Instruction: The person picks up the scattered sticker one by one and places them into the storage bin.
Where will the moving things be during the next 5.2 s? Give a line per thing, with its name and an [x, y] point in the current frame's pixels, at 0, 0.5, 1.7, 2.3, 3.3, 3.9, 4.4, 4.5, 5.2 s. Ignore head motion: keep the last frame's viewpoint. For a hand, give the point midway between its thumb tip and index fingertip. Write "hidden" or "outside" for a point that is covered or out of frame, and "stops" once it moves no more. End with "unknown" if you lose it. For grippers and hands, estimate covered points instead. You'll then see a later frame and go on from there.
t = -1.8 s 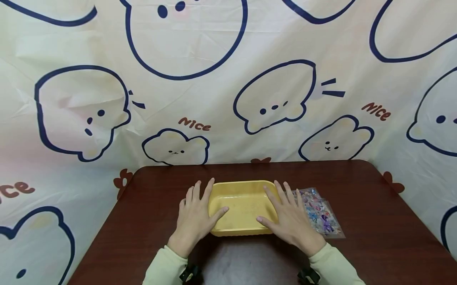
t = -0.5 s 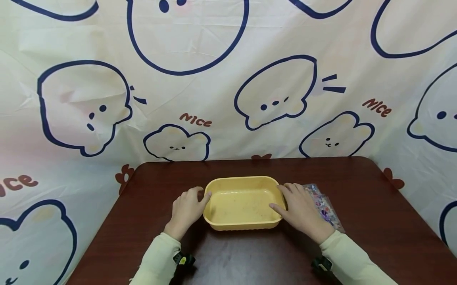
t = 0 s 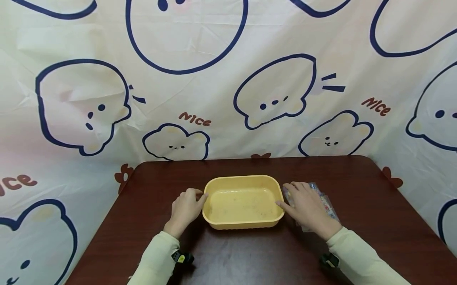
clear sticker sheet with colorful ponies: [328, 210] [328, 210] [328, 210] [328, 210] [315, 210] stops
right hand: [277, 194] [286, 190] [300, 197] [303, 201] [305, 204] [307, 203] [312, 199] [313, 197] [322, 198]

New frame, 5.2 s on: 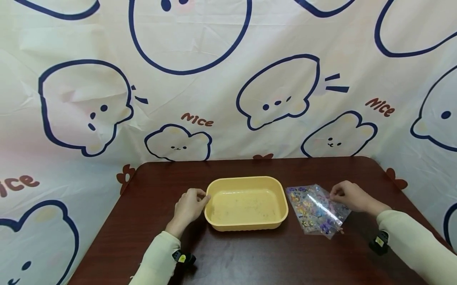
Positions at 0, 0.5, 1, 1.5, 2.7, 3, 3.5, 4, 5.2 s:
clear sticker sheet with colorful ponies: [326, 211] [325, 205] [327, 201] [327, 195] [323, 186] [319, 185] [313, 185] [306, 186] [291, 192]
right hand: [326, 199] [330, 196] [335, 193] [337, 188] [334, 182] [330, 182] [323, 183] [317, 184] [300, 189]

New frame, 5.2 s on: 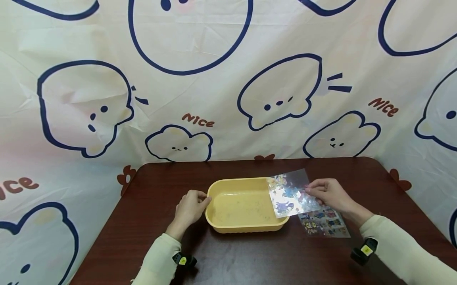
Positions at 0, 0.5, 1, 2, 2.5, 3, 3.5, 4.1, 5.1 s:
clear sticker sheet with colorful ponies: [293, 193] [288, 194] [281, 195] [268, 195] [262, 196] [261, 197] [258, 203] [253, 208] [245, 211]
right hand: [302, 191] [296, 192] [291, 192] [277, 193] [272, 194] [269, 193] [263, 198] [259, 204] [253, 209]

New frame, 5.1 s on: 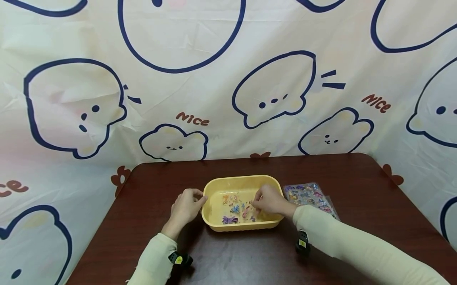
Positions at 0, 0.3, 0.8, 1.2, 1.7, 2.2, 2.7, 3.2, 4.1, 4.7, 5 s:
right hand: [250, 207] [250, 210] [246, 210] [244, 205] [243, 202] [246, 201] [253, 199] [260, 195] [278, 191] [287, 189] [290, 189]

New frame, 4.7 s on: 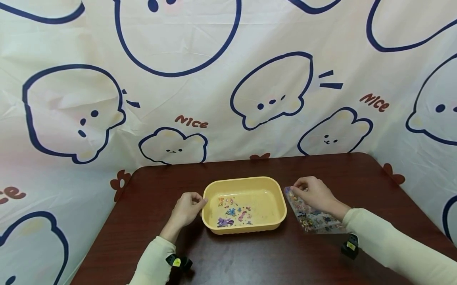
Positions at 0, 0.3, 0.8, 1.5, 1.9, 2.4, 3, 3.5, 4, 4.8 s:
clear sticker sheet with purple cartoon figures: [311, 209] [311, 209] [311, 209] [311, 209] [311, 209] [311, 209] [311, 209] [312, 206] [314, 203] [312, 200]
right hand: [287, 190] [290, 190] [294, 189] [299, 191] [302, 194] [302, 195] [304, 197] [305, 198] [307, 193] [310, 193]

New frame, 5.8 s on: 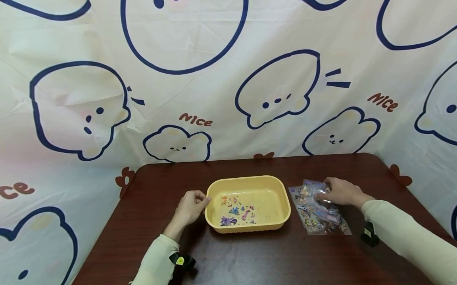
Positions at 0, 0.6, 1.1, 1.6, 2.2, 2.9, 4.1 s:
clear sticker sheet with purple cartoon figures: [320, 202] [322, 201] [322, 197] [321, 192] [321, 187] [316, 182] [299, 182]
right hand: [316, 189] [327, 192] [331, 192] [332, 189] [334, 185] [330, 181] [313, 180]

